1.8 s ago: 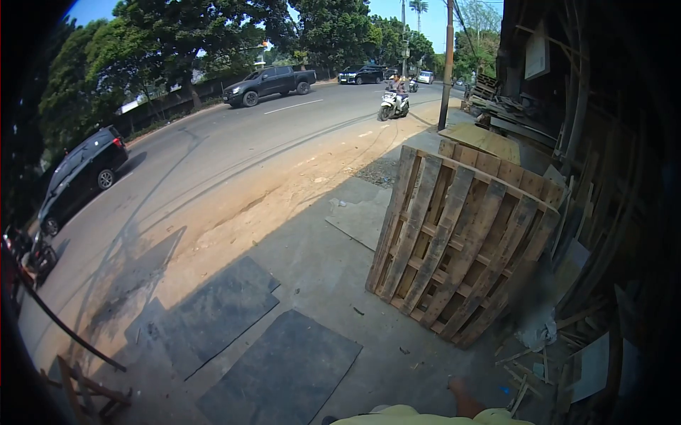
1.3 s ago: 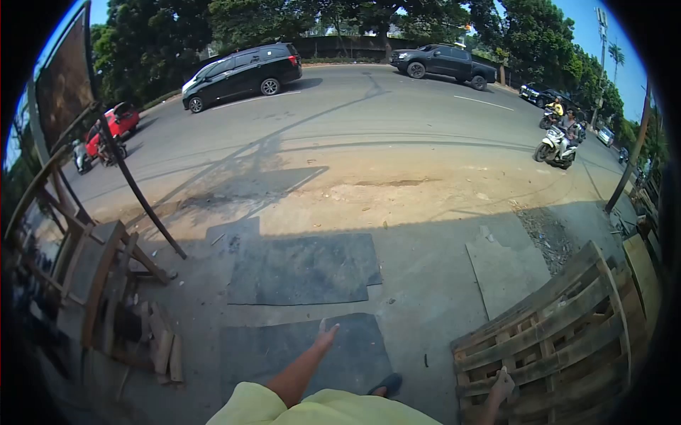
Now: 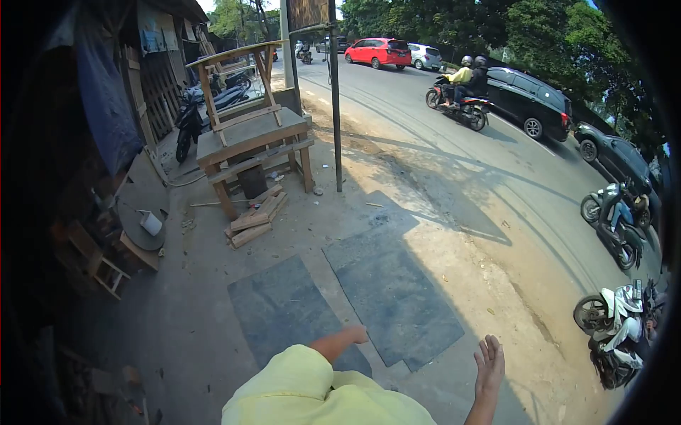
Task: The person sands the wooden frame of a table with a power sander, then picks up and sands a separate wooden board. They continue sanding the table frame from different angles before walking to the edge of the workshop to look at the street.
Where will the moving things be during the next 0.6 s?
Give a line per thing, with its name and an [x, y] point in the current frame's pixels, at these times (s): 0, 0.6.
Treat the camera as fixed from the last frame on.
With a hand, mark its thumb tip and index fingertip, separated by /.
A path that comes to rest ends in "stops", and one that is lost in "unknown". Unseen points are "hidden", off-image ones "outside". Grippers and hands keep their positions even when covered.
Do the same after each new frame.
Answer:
left hand: [366, 341]/[363, 333] [343, 358]/[334, 357]
right hand: [503, 349]/[491, 340] outside

